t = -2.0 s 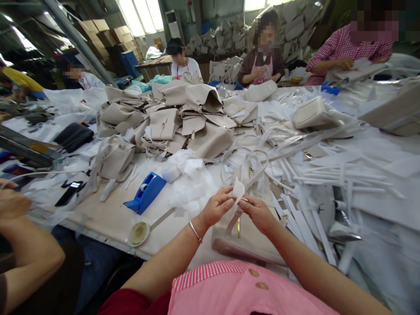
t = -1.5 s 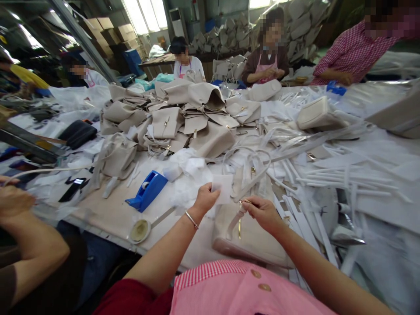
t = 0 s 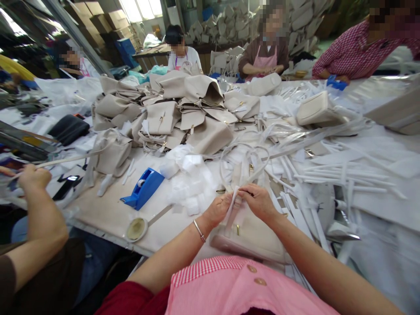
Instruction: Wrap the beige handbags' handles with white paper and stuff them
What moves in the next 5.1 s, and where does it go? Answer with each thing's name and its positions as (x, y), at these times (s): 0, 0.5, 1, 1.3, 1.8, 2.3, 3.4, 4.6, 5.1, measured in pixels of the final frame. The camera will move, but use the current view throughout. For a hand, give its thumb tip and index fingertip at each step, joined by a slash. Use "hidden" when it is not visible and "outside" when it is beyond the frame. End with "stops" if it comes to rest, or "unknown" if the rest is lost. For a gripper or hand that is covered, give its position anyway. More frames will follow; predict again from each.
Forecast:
beige handbag with gold zipper: (251, 233) (251, 233) (250, 232) (250, 233) (250, 233) (249, 232) (251, 234) (261, 228) (261, 227)
white wrapping sheet: (233, 201) (232, 200) (230, 200) (235, 203) (236, 200) (236, 198) (242, 204) (253, 207) (251, 205)
left hand: (233, 193)/(244, 195) (239, 201)/(246, 201) (234, 197)/(241, 199) (240, 200)/(243, 204) (239, 199)/(241, 202) (238, 198)/(241, 202) (243, 211)/(246, 212) (254, 213)/(253, 212) (252, 211)/(250, 211)
right hand: (240, 192)/(237, 194) (239, 193)/(235, 195) (239, 193)/(237, 195) (241, 192)/(238, 189) (242, 196)/(240, 194) (238, 196)/(240, 199) (242, 204)/(242, 195) (351, 220)/(352, 223) (360, 238)/(358, 238)

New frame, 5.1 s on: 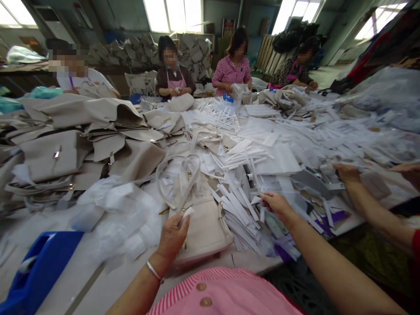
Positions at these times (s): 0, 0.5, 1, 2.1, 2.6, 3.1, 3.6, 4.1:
beige handbag with gold zipper: (200, 227) (199, 227) (200, 226) (191, 240) (193, 238) (194, 236) (192, 243) (191, 243)
left hand: (188, 218)/(189, 219) (187, 217)/(188, 219) (188, 218)/(188, 219) (186, 228)/(188, 217) (184, 223)/(185, 221) (180, 221)/(181, 217) stops
right hand: (260, 196)/(261, 197) (257, 204)/(259, 204) unknown

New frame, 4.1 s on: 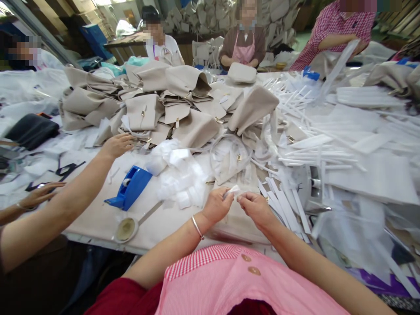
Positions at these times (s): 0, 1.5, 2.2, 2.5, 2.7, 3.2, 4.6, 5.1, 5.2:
beige handbag with gold zipper: (239, 219) (239, 222) (239, 222) (238, 223) (238, 224) (238, 223) (238, 218) (237, 207) (238, 207)
white wrapping sheet: (233, 191) (230, 197) (230, 205) (230, 206) (229, 208) (230, 208) (226, 199) (223, 193) (223, 191)
left hand: (232, 194)/(235, 198) (232, 193)/(227, 178) (226, 207)/(230, 215) (231, 214)/(231, 218) (226, 208)/(232, 214) (229, 212)/(228, 217) (222, 208)/(220, 218) (218, 204)/(215, 214) (217, 202)/(215, 212)
right hand: (237, 198)/(241, 205) (237, 191)/(233, 195) (236, 189)/(235, 194) (233, 192)/(232, 197) (234, 192)/(233, 197) (233, 193)/(232, 196) (231, 196)/(230, 200) (232, 157)/(230, 157) (236, 159)/(235, 159)

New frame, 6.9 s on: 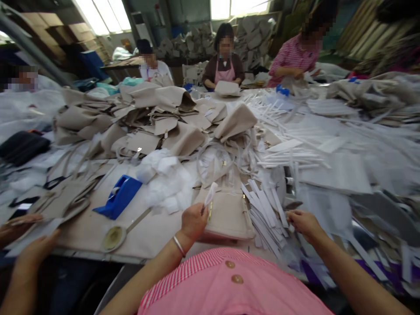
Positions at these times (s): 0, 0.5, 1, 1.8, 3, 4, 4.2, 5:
white wrapping sheet: (211, 194) (217, 198) (218, 200) (215, 200) (208, 202) stops
white wrapping sheet: hidden hidden hidden hidden hidden (186, 164) (182, 162) (239, 192)
left hand: (206, 207)/(204, 214) (207, 214)/(208, 215) (208, 215)/(210, 208) (206, 210)/(209, 213) (201, 200)/(205, 213) (188, 166)/(186, 163) (178, 161)/(178, 160) (238, 186)/(238, 182)
right hand: (284, 209)/(284, 214) (207, 206)/(209, 213) (211, 209)/(212, 216) (210, 210)/(215, 212) (206, 206)/(206, 208) (235, 195)/(234, 197) (237, 195)/(236, 197) (249, 190)/(245, 192)

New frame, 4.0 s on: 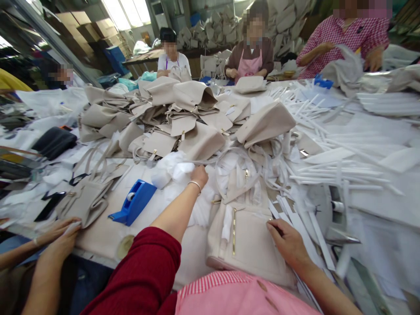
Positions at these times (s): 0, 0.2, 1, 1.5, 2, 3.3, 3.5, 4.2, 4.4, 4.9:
beige handbag with gold zipper: (248, 238) (248, 238) (248, 238) (250, 242) (256, 248) (253, 245) (251, 245) (248, 242) stops
white wrapping sheet: (205, 172) (202, 172) (282, 230) (256, 222) (276, 228) (294, 245) (293, 246) (295, 249) (292, 249) (297, 254)
left hand: (207, 175)/(205, 171) (198, 171)/(197, 169) (285, 229)/(280, 216) (259, 220)/(255, 210) (277, 225)/(275, 218) (292, 225)/(299, 232) (297, 228)/(299, 227) (301, 232)/(312, 246) (306, 243)/(310, 241) (304, 241)/(309, 243)
right hand: (269, 225)/(266, 226) (272, 226)/(269, 227) (297, 230)/(287, 227) (283, 248)/(287, 251) (300, 249)/(291, 242) (304, 229)/(299, 233) (301, 228)/(295, 231) (302, 229)/(296, 232) (302, 231)/(294, 231) (300, 231)/(297, 228)

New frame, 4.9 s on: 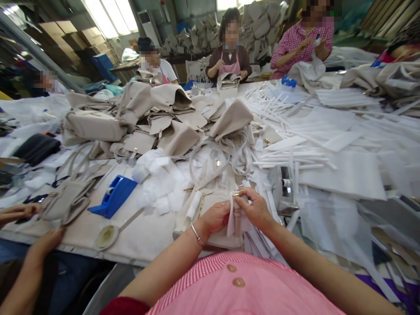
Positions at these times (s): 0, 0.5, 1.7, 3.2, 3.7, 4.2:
beige handbag with gold zipper: (213, 222) (211, 221) (206, 224) (218, 209) (223, 208) (218, 206)
white wrapping sheet: (232, 215) (236, 211) (235, 210) (238, 205) stops
left hand: (236, 203)/(244, 207) (239, 202)/(242, 204) (240, 207)/(240, 210) (243, 205)/(239, 215) stops
right hand: (237, 198)/(237, 197) (241, 196)/(238, 190) (242, 209)/(241, 210) unknown

